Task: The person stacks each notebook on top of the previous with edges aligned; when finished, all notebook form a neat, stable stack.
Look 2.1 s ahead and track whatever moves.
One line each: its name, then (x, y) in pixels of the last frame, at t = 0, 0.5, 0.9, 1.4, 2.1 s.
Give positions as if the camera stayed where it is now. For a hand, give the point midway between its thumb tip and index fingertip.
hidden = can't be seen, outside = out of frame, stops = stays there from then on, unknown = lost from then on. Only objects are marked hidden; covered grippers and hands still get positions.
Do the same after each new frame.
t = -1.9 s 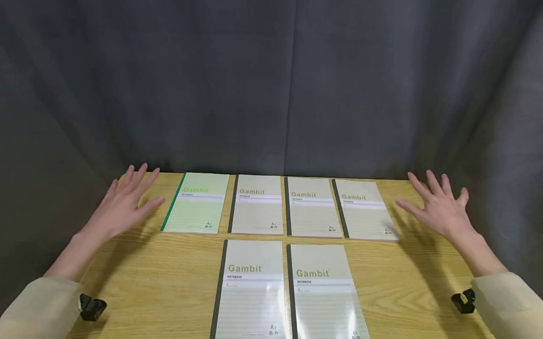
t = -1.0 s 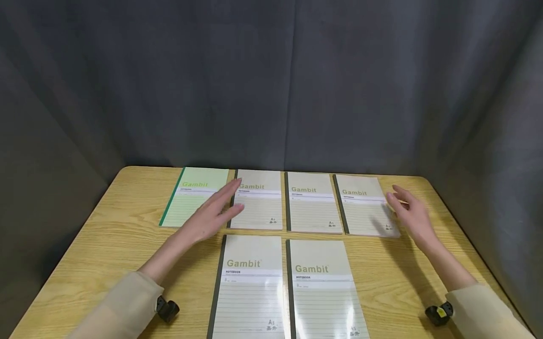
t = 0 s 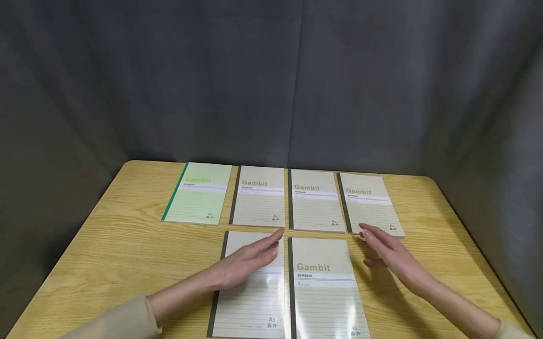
beige Gambit notebook: (327, 287) (327, 287) (326, 287) (328, 274) (330, 189)
left hand: (281, 235) (297, 247) (293, 243) (292, 248) (296, 180)
right hand: (358, 224) (350, 243) (352, 248) (348, 251) (353, 176)

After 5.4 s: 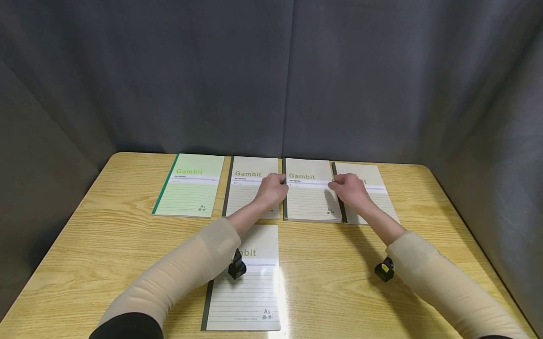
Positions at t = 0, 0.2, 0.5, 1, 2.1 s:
beige Gambit notebook: (244, 274) (244, 274) (244, 274) (244, 274) (251, 258)
left hand: (287, 180) (285, 177) (271, 165) (219, 208) (221, 239)
right hand: (334, 185) (330, 185) (333, 172) (306, 206) (283, 237)

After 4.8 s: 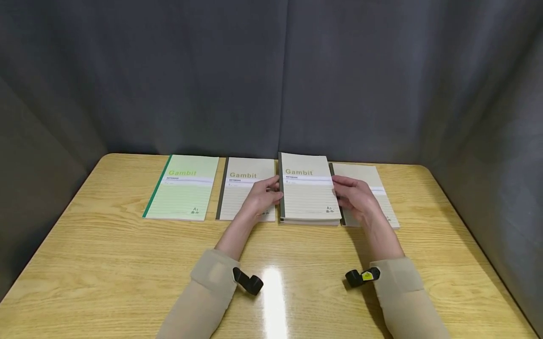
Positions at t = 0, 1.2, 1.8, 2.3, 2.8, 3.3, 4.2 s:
left hand: (282, 183) (284, 181) (284, 180) (284, 180) (284, 181) (284, 181) (317, 164)
right hand: (330, 180) (331, 178) (331, 179) (330, 180) (331, 181) (331, 180) (354, 170)

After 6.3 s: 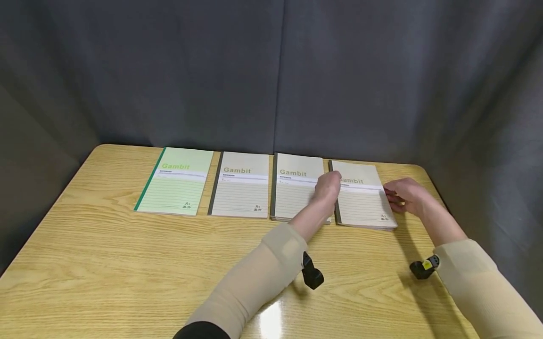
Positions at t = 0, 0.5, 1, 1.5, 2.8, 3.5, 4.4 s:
beige Gambit notebook: (361, 192) (366, 192) (368, 193) (367, 178) (305, 176) (302, 182) (301, 185)
right hand: (376, 188) (378, 188) (379, 188) (379, 176) (329, 170) (324, 175) (324, 178)

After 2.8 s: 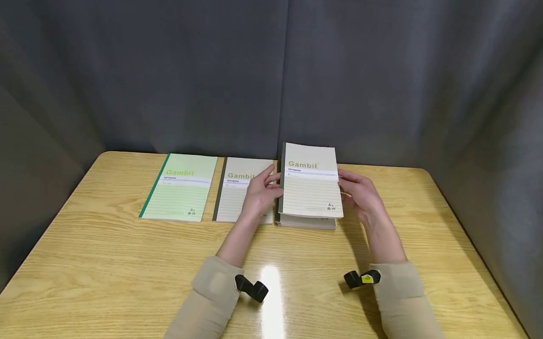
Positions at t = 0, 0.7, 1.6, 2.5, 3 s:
beige Gambit notebook: (310, 180) (306, 186) stops
left hand: (279, 176) (277, 183) (279, 179) (277, 173) (244, 159)
right hand: (333, 174) (328, 179) (328, 182) (328, 177) (288, 165)

